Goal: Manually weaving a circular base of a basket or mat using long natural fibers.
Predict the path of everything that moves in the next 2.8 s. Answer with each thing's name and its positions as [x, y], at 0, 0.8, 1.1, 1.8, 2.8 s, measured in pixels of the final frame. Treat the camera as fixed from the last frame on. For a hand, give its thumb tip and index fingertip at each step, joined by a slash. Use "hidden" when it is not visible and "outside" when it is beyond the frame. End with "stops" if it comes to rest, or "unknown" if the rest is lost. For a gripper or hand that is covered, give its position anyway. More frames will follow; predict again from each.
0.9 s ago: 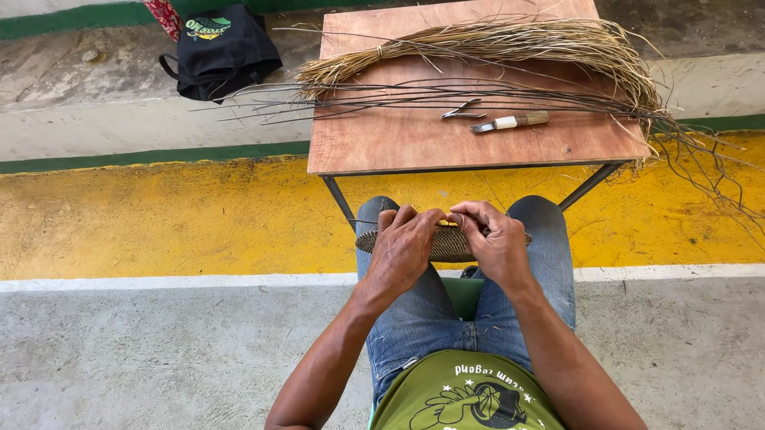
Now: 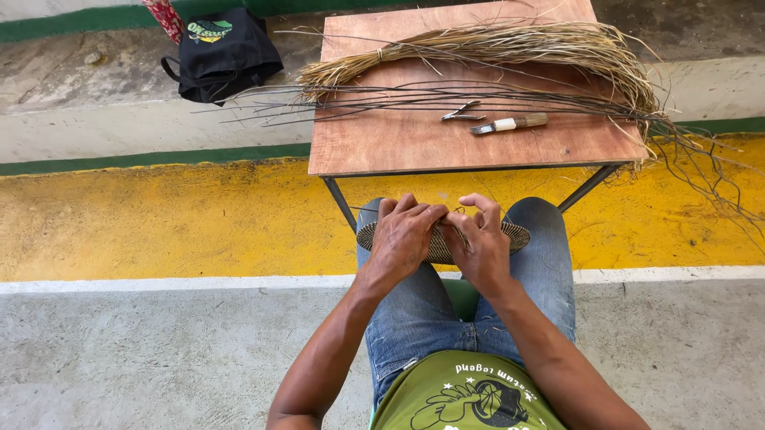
left hand: [434, 223]/[445, 209] [448, 233]/[437, 226] [447, 229]/[437, 221] [433, 229]/[434, 218] [434, 216]/[432, 210]
right hand: [447, 228]/[450, 215] [474, 198]/[476, 195] [458, 210]/[454, 199] [452, 217]/[447, 207] [454, 219]/[460, 215]

